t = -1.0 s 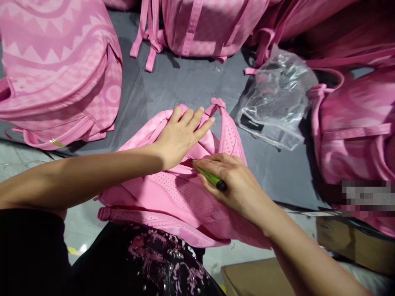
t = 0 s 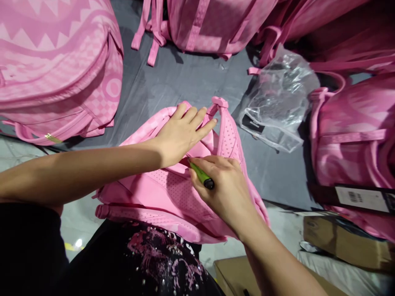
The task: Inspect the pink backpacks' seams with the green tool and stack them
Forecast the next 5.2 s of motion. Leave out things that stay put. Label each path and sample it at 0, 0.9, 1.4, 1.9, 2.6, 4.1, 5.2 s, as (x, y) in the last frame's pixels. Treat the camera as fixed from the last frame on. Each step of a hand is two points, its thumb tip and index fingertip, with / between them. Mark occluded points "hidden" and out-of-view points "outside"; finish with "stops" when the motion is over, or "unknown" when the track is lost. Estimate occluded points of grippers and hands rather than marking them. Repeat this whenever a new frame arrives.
green pen-shaped tool: (201, 174) (182, 169) (181, 164) (174, 162) (179, 159) (271, 126) (164, 154)
pink backpack with mesh back panel: (182, 186) (192, 195) (195, 190) (187, 187) (188, 185) (186, 190) (172, 191)
left hand: (187, 142)/(212, 120) (164, 143)/(197, 115) (153, 136)/(192, 108) (156, 134)/(192, 109) (160, 139)/(192, 107) (150, 130)/(189, 110) (138, 148)/(143, 120)
right hand: (190, 168)/(185, 162) (174, 166)/(171, 154) (172, 162)/(167, 152) (167, 158)/(164, 150) (164, 156)/(160, 149) (278, 125)/(269, 124) (169, 155)/(164, 154)

